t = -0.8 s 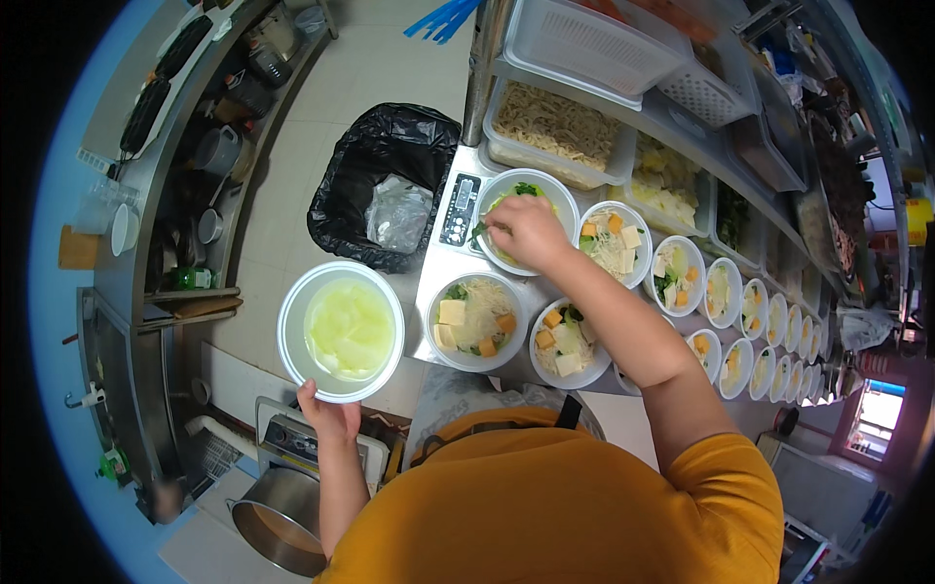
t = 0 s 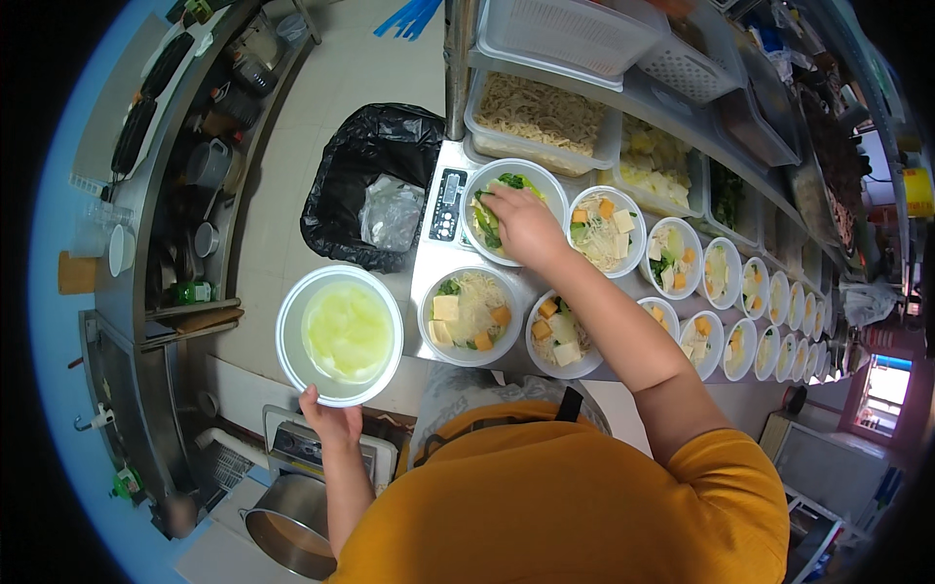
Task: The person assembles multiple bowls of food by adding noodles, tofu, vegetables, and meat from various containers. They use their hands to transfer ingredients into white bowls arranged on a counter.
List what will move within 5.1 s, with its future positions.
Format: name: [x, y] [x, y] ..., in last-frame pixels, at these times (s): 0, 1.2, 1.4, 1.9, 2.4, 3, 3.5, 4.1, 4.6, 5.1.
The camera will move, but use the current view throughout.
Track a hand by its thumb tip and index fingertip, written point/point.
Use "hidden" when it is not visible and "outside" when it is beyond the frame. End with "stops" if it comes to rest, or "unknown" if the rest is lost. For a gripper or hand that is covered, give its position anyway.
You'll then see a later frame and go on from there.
white bowl of pale green vegetable slices: [339, 334] [501, 330] [562, 337] [558, 391] [552, 401] [553, 401] [566, 385] [574, 391] [588, 401] [588, 398]
left hand: [308, 385]/[319, 348] [493, 393]/[475, 348] [564, 406]/[540, 367] [579, 444]/[547, 419] [573, 455]/[541, 433] [569, 458]/[543, 434] [581, 443]/[561, 416] [591, 452]/[559, 417] [599, 467]/[578, 425] [604, 462]/[570, 424]
right hand: [508, 221]/[489, 198] [776, 249]/[778, 242] [764, 209]/[772, 199] [755, 172]/[760, 159] [753, 171]/[757, 157] [755, 170]/[761, 155] [754, 222]/[757, 205] [774, 239]/[774, 226] [771, 239]/[770, 224] [756, 244]/[756, 224]

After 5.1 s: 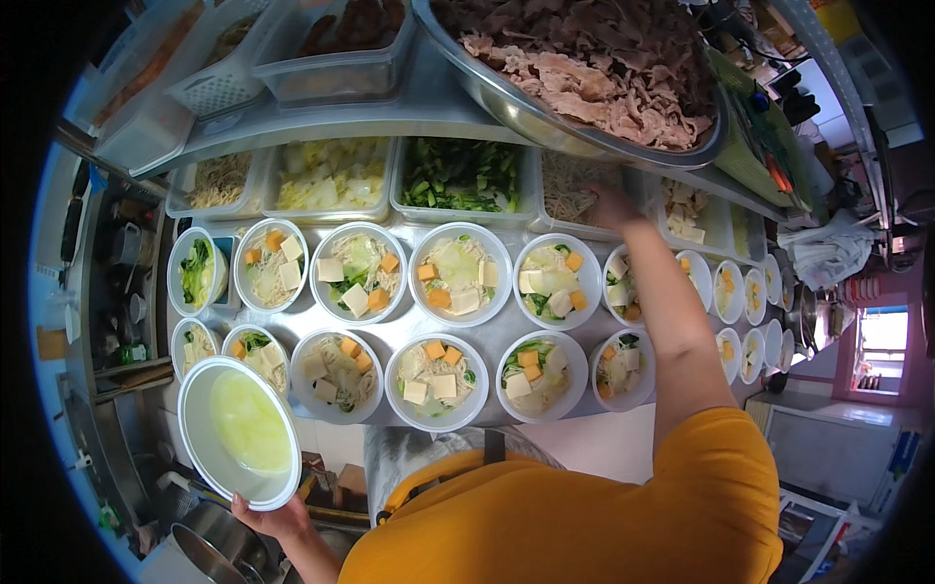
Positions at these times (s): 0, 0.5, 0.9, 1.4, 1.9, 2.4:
white bowl of pale green vegetable slices: [240, 432] [248, 427] [255, 431] [255, 431] [256, 431] [208, 423]
bunch of enoki mushrooms: [584, 201] [621, 191] [620, 186] [621, 192] [629, 213] [259, 274]
left hand: [234, 492]/[232, 453] [240, 487]/[243, 445] [245, 488]/[246, 446] [244, 490]/[246, 448] [242, 492]/[244, 453] [195, 473]/[206, 436]
right hand: [586, 213]/[585, 184] [629, 188]/[634, 170] [630, 182]/[636, 169] [640, 173]/[637, 164] [638, 194]/[627, 188] [245, 248]/[247, 234]

